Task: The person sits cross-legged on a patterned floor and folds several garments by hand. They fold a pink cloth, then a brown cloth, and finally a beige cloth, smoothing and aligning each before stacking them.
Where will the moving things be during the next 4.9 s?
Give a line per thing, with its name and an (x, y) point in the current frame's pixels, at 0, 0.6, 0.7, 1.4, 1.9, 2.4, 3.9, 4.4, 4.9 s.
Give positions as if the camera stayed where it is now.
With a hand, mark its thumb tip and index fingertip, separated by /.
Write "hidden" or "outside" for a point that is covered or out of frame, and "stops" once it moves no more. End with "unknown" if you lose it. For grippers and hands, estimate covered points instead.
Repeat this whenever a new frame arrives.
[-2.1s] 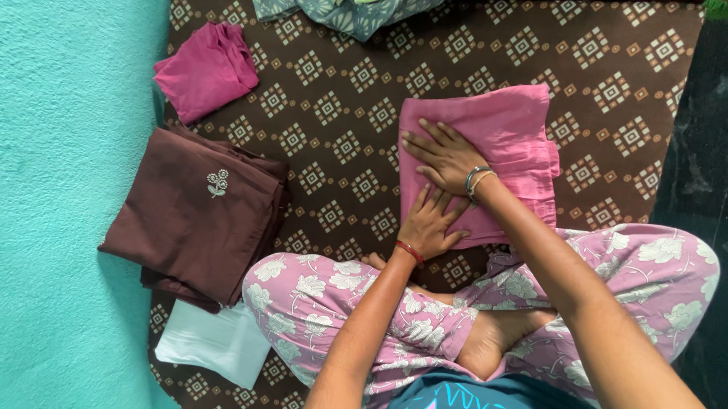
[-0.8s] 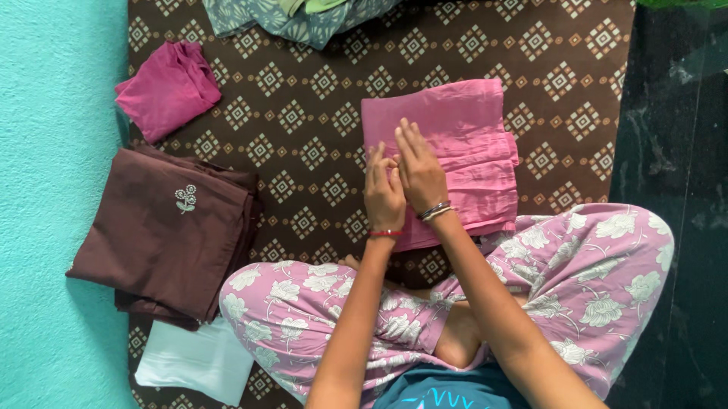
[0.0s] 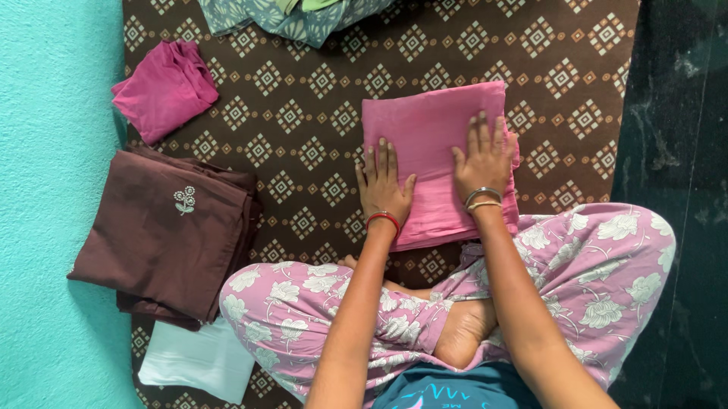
light pink folded garment: (439, 166) (439, 166) (439, 166) (439, 166) (439, 170) (426, 198) (518, 131) (441, 184) (457, 176)
left hand: (414, 174)/(389, 143) (454, 202)/(458, 169) (455, 201)/(462, 171) (440, 185)/(422, 152) (408, 168)/(362, 139) (399, 203)/(400, 183) (347, 194)/(371, 177) (366, 175)/(373, 198) (423, 186)/(421, 183)
right hand: (455, 147)/(475, 118) (416, 182)/(414, 150) (397, 197)/(394, 165) (474, 135)/(499, 108) (481, 137)/(504, 111) (462, 163)/(476, 147) (460, 171)/(464, 169) (406, 241)/(383, 230) (445, 223)/(501, 198)

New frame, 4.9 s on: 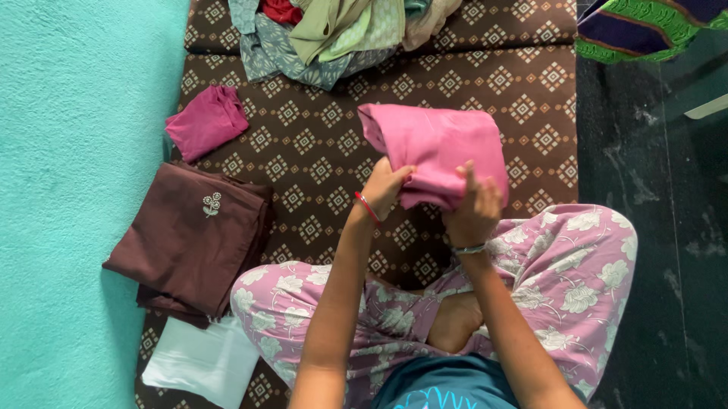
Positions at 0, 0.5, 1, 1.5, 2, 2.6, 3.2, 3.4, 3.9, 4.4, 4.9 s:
light pink folded garment: (439, 153) (407, 112) (417, 159) stops
left hand: (413, 168)/(413, 168) (365, 108)/(366, 103) (382, 211)/(367, 189) (394, 162)/(386, 137) (412, 162)/(398, 132) (372, 127)/(354, 115) (425, 156)/(415, 130) (425, 157)/(415, 131) (418, 147)/(397, 115) (427, 171)/(409, 131) (414, 194)/(391, 161)
right hand: (431, 189)/(471, 160) (490, 90)/(482, 77) (468, 193)/(466, 193) (399, 170)/(400, 161) (403, 142)/(405, 115) (424, 119)/(429, 95) (426, 118)/(432, 95) (426, 118)/(432, 95) (426, 119)/(433, 95) (429, 132)/(439, 105) (452, 165)/(470, 142)

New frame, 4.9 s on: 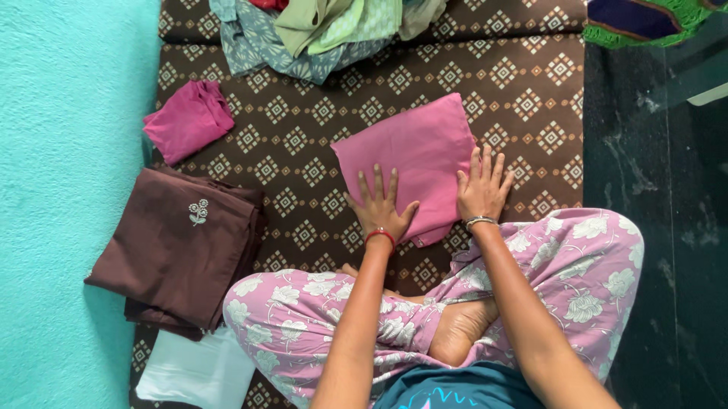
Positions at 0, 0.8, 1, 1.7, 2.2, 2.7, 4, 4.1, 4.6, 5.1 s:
light pink folded garment: (412, 168) (412, 168) (412, 168) (412, 168) (412, 168) (411, 173) (430, 159) (429, 173) stops
left hand: (418, 203)/(394, 168) (414, 206)/(391, 173) (417, 205)/(391, 171) (409, 202)/(383, 169) (416, 199)/(392, 166) (371, 173)/(334, 164) (373, 218)/(376, 215) (376, 239)/(382, 233) (389, 225)/(391, 213) (428, 207)/(418, 171)
right hand: (459, 172)/(480, 147) (413, 189)/(424, 162) (426, 182)/(438, 154) (372, 195)/(368, 166) (425, 122)/(441, 93) (425, 129)/(467, 96) (500, 194)/(489, 192) (496, 207)/(487, 210) (480, 203)/(470, 193) (407, 209)/(400, 179)

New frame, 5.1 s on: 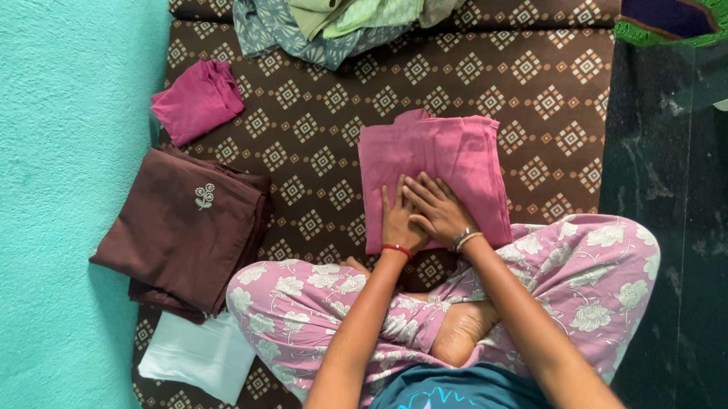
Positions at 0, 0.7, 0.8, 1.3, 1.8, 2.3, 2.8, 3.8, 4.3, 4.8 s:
light pink folded garment: (433, 182) (433, 182) (433, 182) (435, 180) (437, 182) (414, 166) (310, 95) (354, 143) stops
brown top with flower embroidery: (183, 231) (183, 231) (183, 231) (183, 231) (183, 231) (183, 231) (183, 231) (183, 231) (214, 213) (199, 226)
left hand: (432, 215)/(424, 179) (414, 147)/(395, 121) (410, 144)/(388, 119) (395, 147)/(373, 120) (390, 151)/(379, 134) (345, 184)/(361, 166) (240, 123)/(245, 119) (205, 241)/(180, 242) (199, 257)/(177, 276) (194, 258)/(167, 260)
right hand: (411, 216)/(406, 186) (429, 121)/(433, 97) (429, 122)/(433, 98) (431, 132)/(441, 110) (446, 141)/(467, 131) (429, 142)/(418, 123) (343, 68)/(355, 57) (358, 151)/(364, 140) (248, 174)/(256, 142) (237, 199)/(231, 175)

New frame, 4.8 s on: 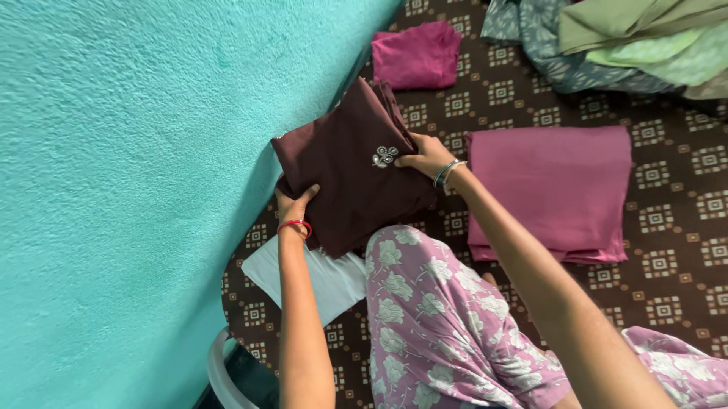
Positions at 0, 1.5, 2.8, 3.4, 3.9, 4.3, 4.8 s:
brown top with flower embroidery: (350, 165) (611, 263) (448, 182) (462, 181) stops
maroon scarf with white scalloped trim: hidden (531, 231) (608, 275) (600, 270) (603, 308) (651, 314) (583, 281)
left hand: (319, 187)/(287, 171) (588, 277)/(592, 225) (411, 186)/(412, 161) (585, 285)/(597, 261) (532, 261)/(557, 250) (636, 271)/(673, 265) (615, 233)/(621, 214)
right hand: (397, 163)/(399, 138) (637, 299)/(671, 283) (652, 297)/(657, 297) (611, 255)/(624, 218) (623, 335)/(624, 323) (648, 356)/(657, 327) (598, 289)/(607, 275)

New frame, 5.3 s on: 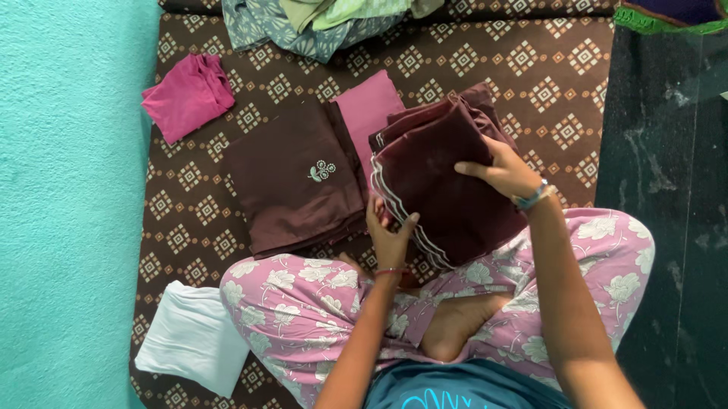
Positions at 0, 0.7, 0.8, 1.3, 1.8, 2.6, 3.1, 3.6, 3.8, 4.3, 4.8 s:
brown top with flower embroidery: (297, 178) (297, 178) (297, 178) (297, 178) (297, 178) (305, 182) (247, 203) (199, 200) (195, 199) (193, 199) (191, 206)
maroon scarf with white scalloped trim: (447, 185) (445, 163) (442, 164) (445, 162) (455, 160) (499, 135) (379, 103) (304, 153) (278, 170) (266, 179) (284, 175)
maroon folded pants: (480, 110) (484, 105) (483, 104) (487, 102) (502, 159) (462, 165) (397, 160) (334, 156) (307, 169) (279, 138) (298, 126)
left hand: (415, 216)/(374, 195) (430, 213)/(381, 196) (432, 214)/(387, 202) (439, 194)/(404, 176) (441, 248)/(437, 221) (315, 169)/(327, 149) (169, 233)/(154, 180) (169, 223)/(153, 173) (174, 222)/(161, 173) (173, 222)/(156, 174) (173, 227)/(151, 177)
right hand: (460, 168)/(455, 138) (489, 139)/(520, 114) (481, 141)/(516, 119) (476, 145)/(513, 101) (444, 182)/(443, 156) (483, 149)/(502, 125) (364, 142)/(369, 140) (274, 167)/(266, 137) (250, 189)/(237, 165) (295, 164)/(305, 142) (304, 157)/(315, 141)

